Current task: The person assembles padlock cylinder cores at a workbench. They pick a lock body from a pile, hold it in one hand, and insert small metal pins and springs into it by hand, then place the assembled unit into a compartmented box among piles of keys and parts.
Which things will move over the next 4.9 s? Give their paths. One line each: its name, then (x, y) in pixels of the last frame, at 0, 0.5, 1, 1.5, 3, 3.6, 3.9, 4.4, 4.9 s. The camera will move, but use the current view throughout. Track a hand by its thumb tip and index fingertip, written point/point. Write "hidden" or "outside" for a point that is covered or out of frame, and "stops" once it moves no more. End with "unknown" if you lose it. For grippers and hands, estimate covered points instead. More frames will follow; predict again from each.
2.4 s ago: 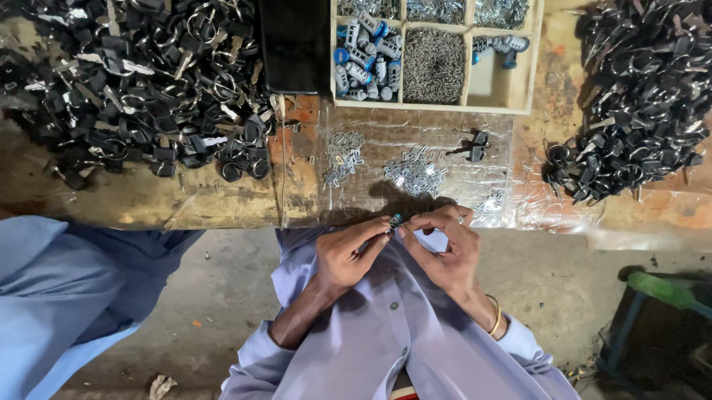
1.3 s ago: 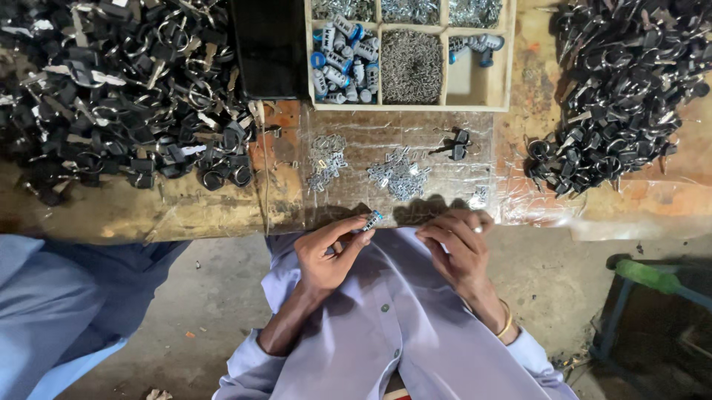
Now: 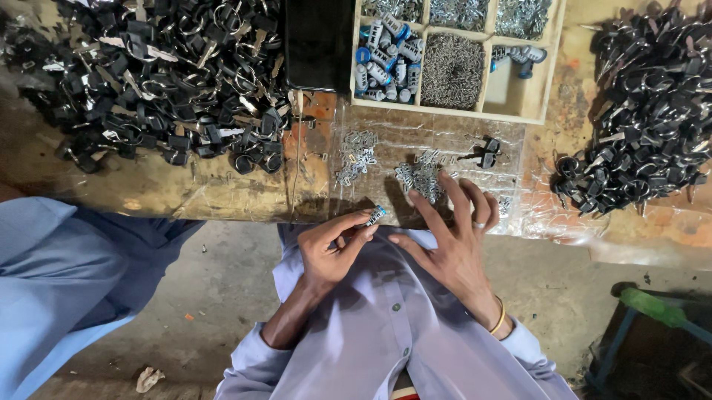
blue-capped metal lock cylinder core: (375, 216) (375, 215) (380, 214) (360, 210) (396, 242) (389, 225) (390, 225) (579, 47) hidden
black-headed keys on a ring: (487, 153) (487, 153) (487, 153) (487, 153) (487, 153) (471, 215) (422, 226) hidden hidden
left hand: (368, 229)/(364, 213) (370, 228)/(365, 213) (372, 226)/(368, 211) (352, 225)/(348, 209) (393, 245)/(396, 233) (387, 226)/(389, 213) (382, 226)/(385, 215) (403, 230)/(390, 212) (401, 227)/(390, 210)
right hand: (392, 239)/(413, 198) (416, 230)/(416, 217) (390, 224)/(410, 205) (384, 199)/(381, 175) (408, 233)/(413, 210) (455, 220)/(459, 204) (402, 234)/(403, 217) (603, 52)/(613, 45) outside

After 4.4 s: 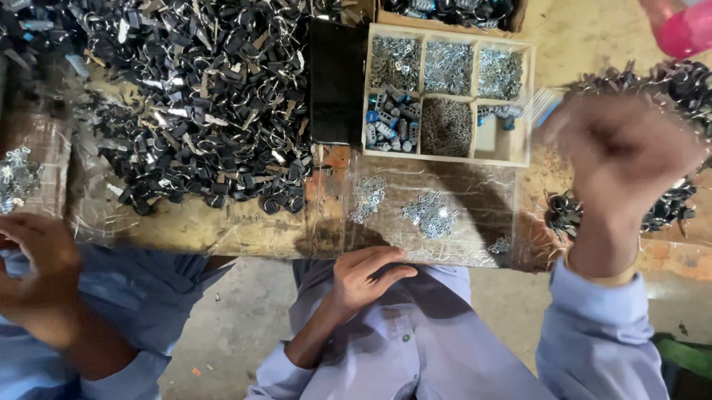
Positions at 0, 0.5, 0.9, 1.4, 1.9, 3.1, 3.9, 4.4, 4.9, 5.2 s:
left hand: (412, 270)/(399, 252) (411, 266)/(400, 251) (412, 275)/(405, 258) (442, 189)/(440, 180) (493, 109)/(522, 93) (428, 145)/(430, 123) (431, 150)/(429, 130) (433, 151)/(429, 132) stops
right hand: (564, 114)/(570, 110) outside (571, 178)/(575, 166) (549, 218)/(557, 207) (505, 206)/(521, 217) (453, 133)/(456, 120) (454, 139)/(462, 133) (450, 142)/(444, 131) (450, 142)/(444, 132) (444, 144)/(440, 135)

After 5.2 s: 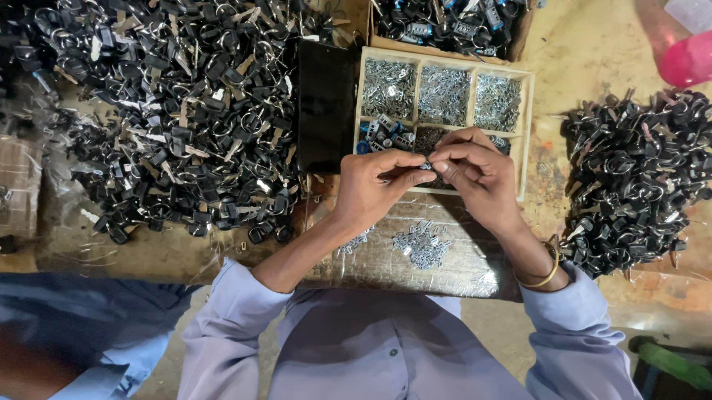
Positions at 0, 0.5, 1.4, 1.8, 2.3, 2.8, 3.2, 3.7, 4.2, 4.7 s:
right hand: (437, 166)/(434, 157) (439, 168)/(435, 161) (439, 167)/(438, 158) (441, 171)/(432, 161) (436, 175)/(431, 164) (447, 169)/(447, 154) (438, 168)/(440, 157) (438, 172)/(433, 160) (447, 160)/(450, 154) (441, 164)/(437, 154)

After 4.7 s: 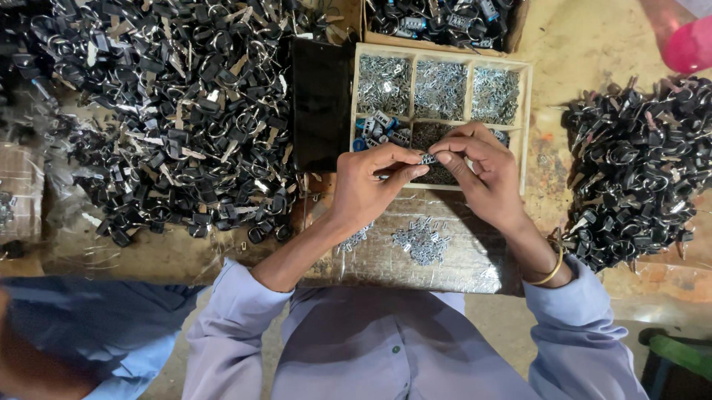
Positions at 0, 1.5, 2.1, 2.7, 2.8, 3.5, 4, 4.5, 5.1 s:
blue-capped metal lock cylinder core: (427, 159) (425, 158) (384, 274) (394, 280) (395, 279) (399, 280) (397, 283) (389, 278) (394, 275)
left hand: (419, 169)/(418, 158) (416, 170)/(413, 158) (376, 287)/(371, 274) (392, 291)/(387, 277) (392, 290)/(387, 276) (395, 290)/(391, 279) (392, 292)/(386, 279) (386, 289)/(381, 274) (391, 286)/(386, 272)
right hand: (440, 159)/(435, 149) (488, 221)/(493, 207) (430, 293)/(442, 271) (433, 299)/(433, 290) (431, 289)/(434, 282) (410, 286)/(417, 280) (460, 291)/(476, 274) (449, 298)/(453, 295) (407, 283)/(409, 276)

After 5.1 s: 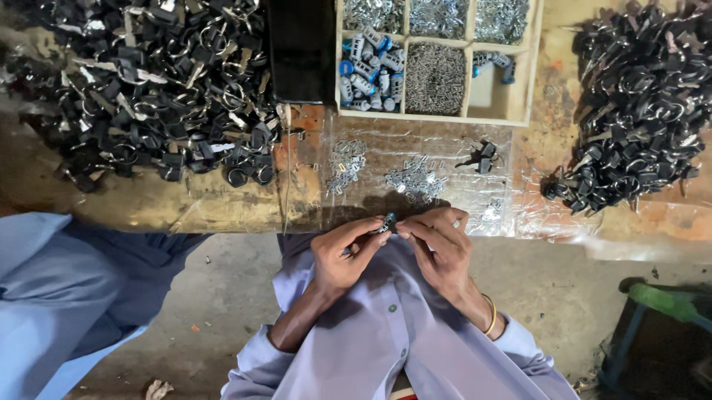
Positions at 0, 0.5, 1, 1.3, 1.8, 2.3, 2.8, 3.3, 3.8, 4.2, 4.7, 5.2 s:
blue-capped metal lock cylinder core: (386, 223) (391, 224) (387, 223) (356, 221) (357, 220) (373, 217) (375, 217) (356, 218) (375, 218) (382, 222) (363, 221) (361, 217)
left hand: (383, 235)/(378, 220) (383, 239)/(382, 224) (383, 237)/(379, 224) (353, 235)/(346, 223) (353, 235)/(346, 223) (370, 232)/(364, 216) (368, 232)/(365, 221) (352, 233)/(345, 217) (371, 233)/(364, 217) (373, 236)/(372, 225) (359, 234)/(354, 219) (358, 232)/(350, 217)
right hand: (400, 231)/(402, 223) (397, 232)/(409, 226) (397, 234)/(398, 225) (375, 201)/(372, 175) (378, 238)/(376, 208) (395, 224)/(394, 219) (382, 230)/(383, 220) (376, 232)/(382, 204) (390, 229)/(389, 220) (389, 237)/(391, 227) (381, 218)/(380, 185) (382, 239)/(386, 207)

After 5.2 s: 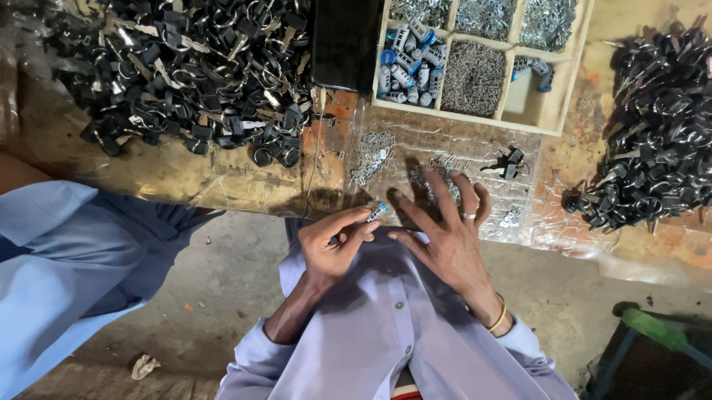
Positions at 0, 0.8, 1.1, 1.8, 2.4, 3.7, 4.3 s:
blue-capped metal lock cylinder core: (376, 212) (394, 213) (394, 217) (390, 216) (391, 216) (394, 229) (399, 230)
black-headed keys on a ring: (510, 162) (510, 162) (510, 162) (510, 162) (510, 162) (523, 202) (432, 229)
left hand: (372, 227)/(366, 211) (380, 227)/(384, 215) (382, 229)/(382, 214) (382, 230)/(381, 214) (384, 227)/(381, 212) (395, 231)/(395, 216) (397, 235)/(394, 221)
right hand: (396, 236)/(403, 205) (396, 232)/(400, 223) (419, 218)/(425, 200) (422, 236)/(428, 226) (409, 227)/(409, 217) (514, 198)/(528, 192) (411, 236)/(416, 221)

